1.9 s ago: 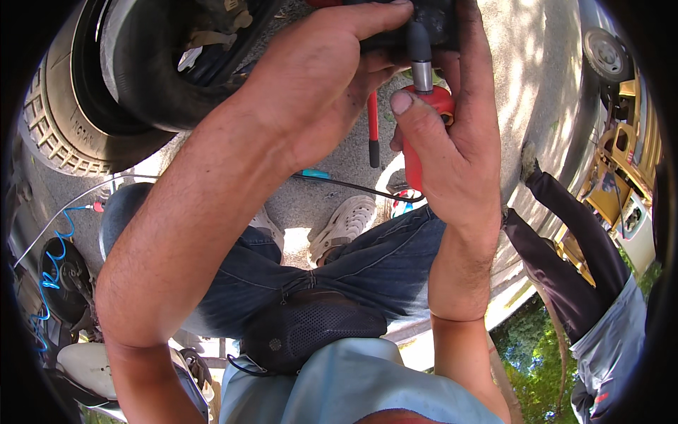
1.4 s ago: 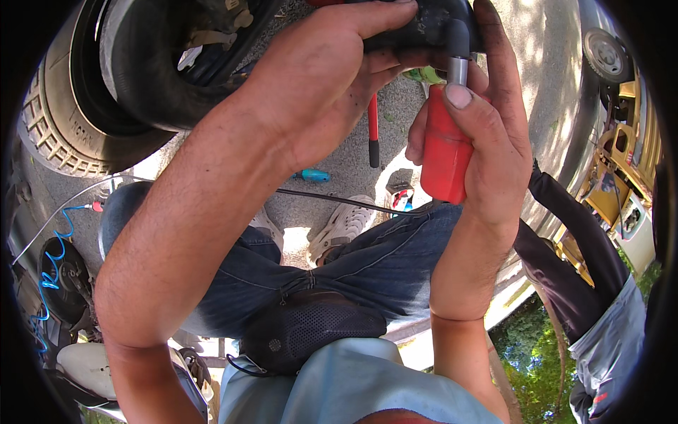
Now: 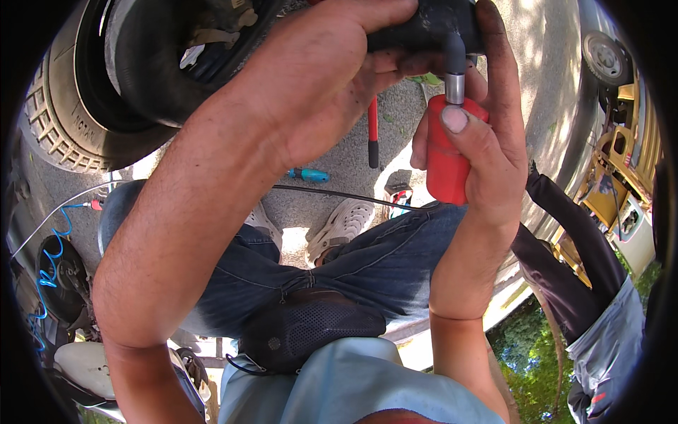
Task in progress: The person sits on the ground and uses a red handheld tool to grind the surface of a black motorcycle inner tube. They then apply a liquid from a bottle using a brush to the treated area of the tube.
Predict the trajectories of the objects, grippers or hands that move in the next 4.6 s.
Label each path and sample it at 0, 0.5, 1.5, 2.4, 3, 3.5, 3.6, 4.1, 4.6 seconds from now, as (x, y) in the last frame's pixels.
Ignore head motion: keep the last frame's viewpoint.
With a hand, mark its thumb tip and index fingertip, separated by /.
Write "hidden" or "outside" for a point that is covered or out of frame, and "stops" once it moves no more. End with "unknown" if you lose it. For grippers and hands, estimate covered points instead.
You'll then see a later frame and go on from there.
red handheld rotary grinder: (448, 138) (452, 130) (436, 108) (447, 112) (452, 112) (461, 128) (465, 129) (452, 111) (464, 135)
black rubber inner tube: (426, 25) (431, 26) (409, 32) (412, 30) (414, 26) (420, 28) stops
left hand: outside/(442, 27) outside/(450, 30) (406, 4)/(438, 29) outside/(442, 25) (398, 1)/(438, 29) outside/(440, 24) outside/(438, 24) outside/(443, 25) outside/(435, 21)
right hand: (467, 105)/(478, 26) (461, 98)/(484, 21) (416, 98)/(470, 11) (426, 101)/(469, 11) (433, 101)/(455, 12) (455, 114)/(460, 20) (452, 113)/(462, 24) (424, 109)/(461, 13) (450, 112)/(468, 22)

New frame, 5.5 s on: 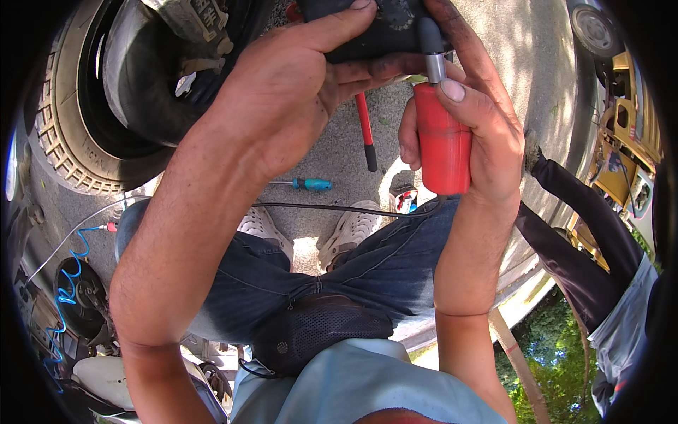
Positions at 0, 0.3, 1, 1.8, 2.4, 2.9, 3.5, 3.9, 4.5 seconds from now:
red handheld rotary grinder: (442, 125) (445, 127) (436, 126) (433, 126) (423, 122) (426, 122) (434, 123) (436, 126) (446, 121)
left hand: outside/(398, 16) outside/(400, 15) (350, 1)/(386, 15) (355, 6)/(386, 20) (355, 5)/(383, 18) (348, 4)/(379, 11) (352, 4)/(381, 11) (349, 6)/(382, 13) (351, 6)/(385, 16)
right hand: (458, 93)/(431, 13) (468, 87)/(429, 15) (432, 98)/(426, 15) (421, 100)/(419, 13) (414, 21)/(427, 10) (414, 99)/(420, 14) (428, 103)/(425, 14) (449, 94)/(421, 17) (471, 91)/(424, 7)

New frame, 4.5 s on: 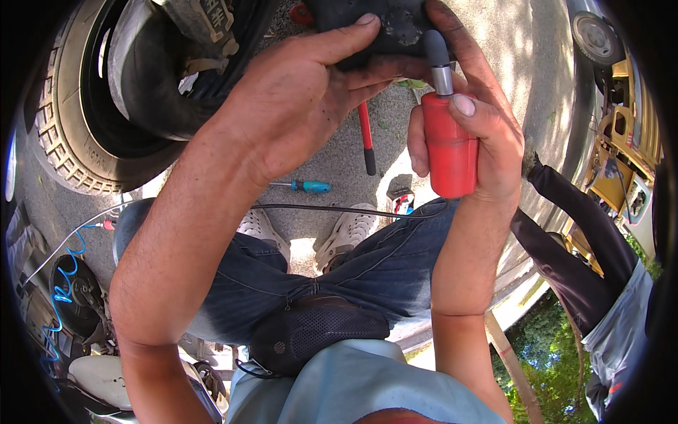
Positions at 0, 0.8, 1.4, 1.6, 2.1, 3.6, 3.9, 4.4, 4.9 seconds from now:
red handheld rotary grinder: (449, 132) (442, 130) (430, 128) (422, 126) (416, 109) (409, 129) (414, 128) (433, 132) (471, 133)
right hand: (476, 106)/(432, 18) (448, 101)/(427, 23) (437, 104)/(439, 24) (410, 99)/(431, 14) (393, 107)/(419, 13) (403, 97)/(416, 18) (412, 93)/(416, 12) (452, 101)/(432, 13) (542, 109)/(486, 7)

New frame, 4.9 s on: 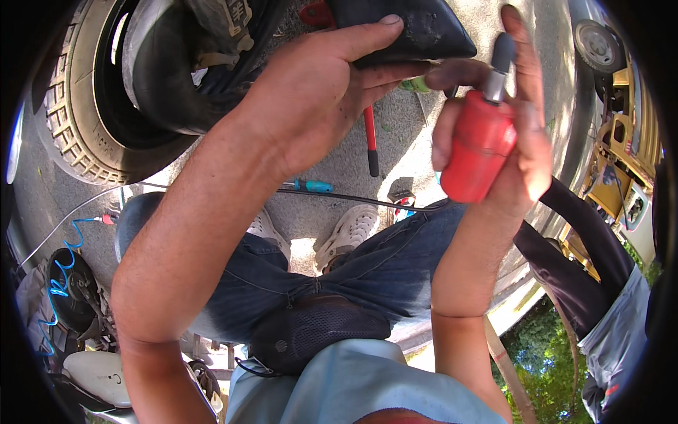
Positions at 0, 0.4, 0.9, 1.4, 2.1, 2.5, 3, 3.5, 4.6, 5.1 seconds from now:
red handheld rotary grinder: (480, 134) (412, 153) (331, 189) (347, 177) stops
black rubber inner tube: (409, 29) (405, 25) (384, 32) (389, 61) (384, 54) (384, 48) (384, 60) (386, 61) (356, 60) (357, 60)
left hand: (386, 19)/(412, 29) (385, 20)/(410, 35) (392, 59)/(385, 59) (369, 54)/(364, 57) (383, 69)/(372, 68) (392, 69)/(379, 65) (366, 64)/(372, 84) (365, 59)/(384, 71) (356, 63)/(372, 76) (362, 71)/(366, 76)
right hand: (543, 113)/(493, 17) (419, 134)/(426, 106) (328, 177)/(342, 148) (363, 166)/(364, 163) (343, 168)/(363, 172) (331, 198)/(342, 195) (567, 87)/(576, 67) (420, 98)/(463, 43) (387, 84)/(387, 54) (399, 73)/(397, 56)

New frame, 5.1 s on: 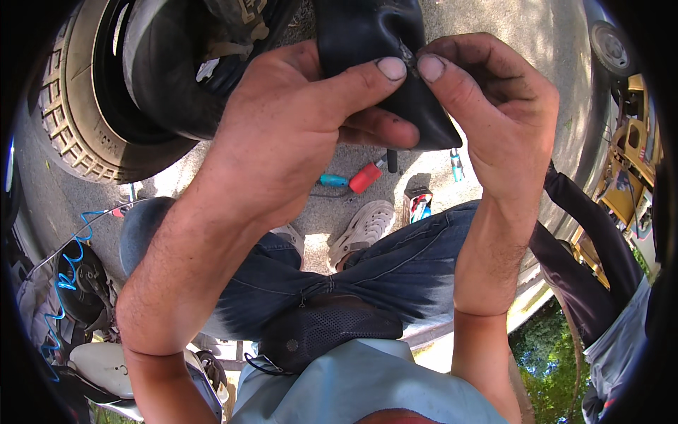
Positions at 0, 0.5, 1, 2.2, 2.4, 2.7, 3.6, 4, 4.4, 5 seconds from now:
black rubber inner tube: (388, 51) (411, 52) (399, 40) (411, 38) (421, 49) (393, 49) (369, 41) (365, 39) (362, 45) (361, 58)
left hand: (396, 62)/(398, 68) (395, 54)/(400, 64) (384, 57)/(397, 63) (394, 48)/(402, 66) (407, 56)/(402, 70) (405, 82)/(388, 69) (317, 78)/(337, 66) (321, 80)/(333, 67) (321, 86)/(330, 69) (299, 125)/(282, 115)
right hand: (433, 67)/(430, 49) (486, 43)/(464, 29) (421, 68)/(410, 52) (450, 75)/(452, 53) (475, 61)/(474, 33) (436, 55)/(405, 48) (379, 76)/(358, 54) (364, 66)/(340, 58) (377, 63)/(340, 51) (401, 52)/(351, 50)

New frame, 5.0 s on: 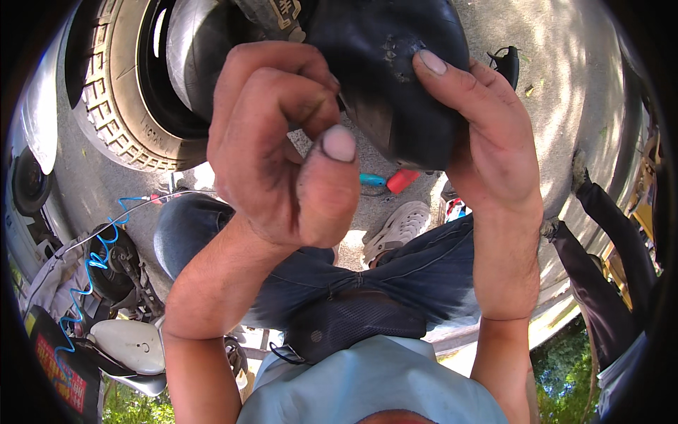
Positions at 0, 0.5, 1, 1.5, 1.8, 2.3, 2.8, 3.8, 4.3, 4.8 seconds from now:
red handheld rotary grinder: (404, 179) (404, 179) (404, 179) (404, 179) (404, 179) (412, 173) (519, 253) (438, 122) (440, 120) (436, 124)
black rubber inner tube: (392, 64) (423, 60) (425, 59) (449, 58) (451, 54) (451, 58) (489, 28) (483, 26) (488, 32) (482, 28)
left hand: (335, 126)/(320, 116) (359, 41)/(376, 38) (371, 21)/(399, 34) (411, 31)/(424, 51) (411, 33)/(436, 45) (440, 29)/(429, 41) outside outside/(481, 23) outside/(481, 21) outside/(474, 20)
right hand: (429, 58)/(383, 56) (464, 43)/(419, 40) (464, 74)/(455, 35) (526, 47)/(569, 18) (524, 131)/(518, 123) (391, 179)/(415, 184) (468, 250)/(491, 198) (406, 98)/(437, 65) (416, 100)/(437, 60) (419, 102)/(444, 55)

